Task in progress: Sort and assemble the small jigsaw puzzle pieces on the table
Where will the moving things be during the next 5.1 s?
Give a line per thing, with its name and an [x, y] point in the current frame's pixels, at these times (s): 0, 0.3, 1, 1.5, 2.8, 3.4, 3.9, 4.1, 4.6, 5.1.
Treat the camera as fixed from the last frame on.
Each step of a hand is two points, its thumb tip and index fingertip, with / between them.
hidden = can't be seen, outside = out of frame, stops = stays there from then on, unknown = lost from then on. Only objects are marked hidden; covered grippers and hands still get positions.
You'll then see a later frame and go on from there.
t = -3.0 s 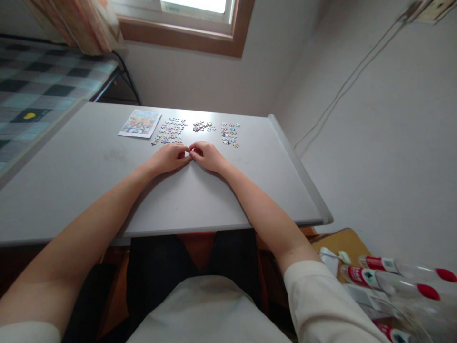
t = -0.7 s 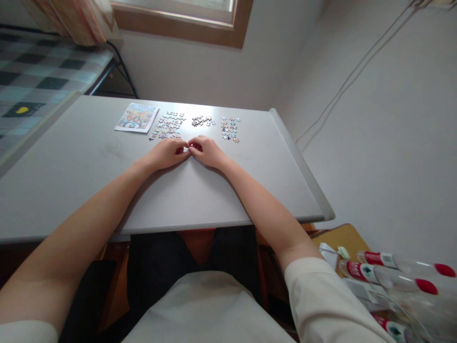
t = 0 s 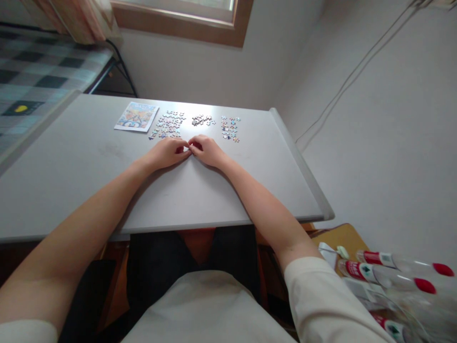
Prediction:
small jigsaw piece: [188, 146] [188, 145] [188, 146] [189, 146] [189, 145] [195, 154] stops
small jigsaw piece: hidden hidden hidden hidden hidden hidden [203, 127] [203, 137] [208, 143] [209, 145]
left hand: [190, 153]/[187, 156] [190, 153]/[187, 156] [190, 153]/[188, 155] [190, 153]/[187, 156] [192, 152]/[193, 153] stops
right hand: [191, 146]/[187, 147] [190, 147]/[188, 147] [191, 148]/[187, 147] [191, 148]/[188, 147] [193, 146]/[189, 144] [208, 135]/[204, 132] [201, 133]/[204, 132] [205, 142]/[204, 145] [209, 144]/[208, 144] [212, 146]/[212, 146]

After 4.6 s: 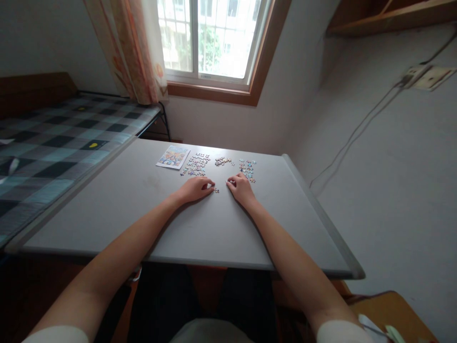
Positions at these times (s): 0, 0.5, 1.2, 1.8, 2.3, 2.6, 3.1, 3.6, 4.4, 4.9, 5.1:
small jigsaw piece: [216, 191] [216, 191] [216, 191] [216, 191] [217, 190] [215, 185] [216, 183] [215, 182] [259, 164] [257, 168] [257, 168]
small jigsaw piece: [228, 182] [228, 183] [255, 164] [255, 164] [256, 166] [256, 166] [256, 166] [256, 166] hidden hidden hidden
right hand: [228, 182]/[227, 182] [230, 183]/[230, 184] [256, 164]/[256, 164] [257, 165]/[256, 163] [228, 171]/[225, 172] [217, 185]/[215, 185] [217, 182]/[216, 180] [218, 183]/[215, 183] [259, 164]/[260, 164] [259, 168]/[259, 169] [258, 169]/[260, 168]

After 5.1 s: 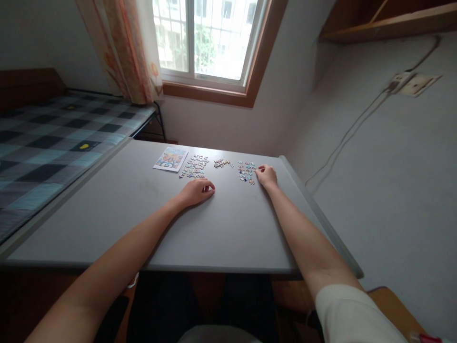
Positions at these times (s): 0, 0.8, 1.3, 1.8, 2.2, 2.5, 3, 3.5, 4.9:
small jigsaw piece: [232, 167] [230, 166] [219, 179] [217, 185] stops
left hand: [213, 192]/[214, 192] [214, 192]/[216, 192] [214, 189]/[216, 177] [215, 191]/[214, 186] [214, 188]/[214, 186] [213, 186]/[213, 184] [213, 186]/[213, 184] [213, 187]/[213, 185] [213, 189]/[209, 193]
right hand: [257, 171]/[259, 170] [231, 166]/[232, 167] [221, 180]/[221, 178] [217, 184]/[217, 182] [219, 183]/[216, 181] [215, 187]/[213, 183] [218, 183]/[216, 186] stops

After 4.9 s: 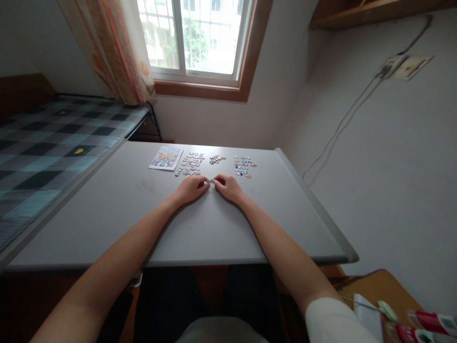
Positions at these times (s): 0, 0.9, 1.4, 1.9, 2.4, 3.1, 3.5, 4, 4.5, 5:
small jigsaw piece: [211, 181] [212, 178] [258, 164] [254, 169] hidden hidden hidden hidden hidden hidden
small jigsaw piece: hidden hidden hidden hidden hidden [211, 160] [211, 159] [207, 177] stops
left hand: [209, 185]/[206, 189] [209, 185]/[209, 184] [210, 187]/[211, 187] [209, 187]/[211, 187] [209, 187]/[211, 187] [210, 186]/[211, 186] [210, 186]/[212, 180] [208, 185]/[210, 177] [209, 183]/[208, 180] [209, 184]/[206, 181]
right hand: [213, 181]/[212, 184] [214, 177]/[215, 180] [255, 162]/[257, 166] [255, 170]/[257, 169] [252, 163]/[250, 163] [211, 161]/[212, 160] [211, 161]/[213, 161] [208, 179]/[207, 182] stops

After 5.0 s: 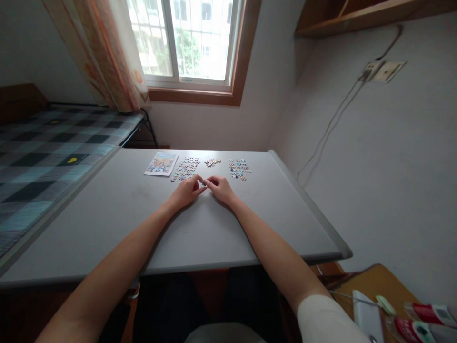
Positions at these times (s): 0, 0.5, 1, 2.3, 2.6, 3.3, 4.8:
small jigsaw piece: [204, 183] [204, 184] [203, 182] [201, 158] stops
right hand: [205, 182]/[205, 185] [205, 184]/[203, 187] [203, 184]/[203, 182] [204, 157]/[203, 157] [204, 158]/[202, 158] [210, 155]/[210, 153] [217, 170]/[214, 167]

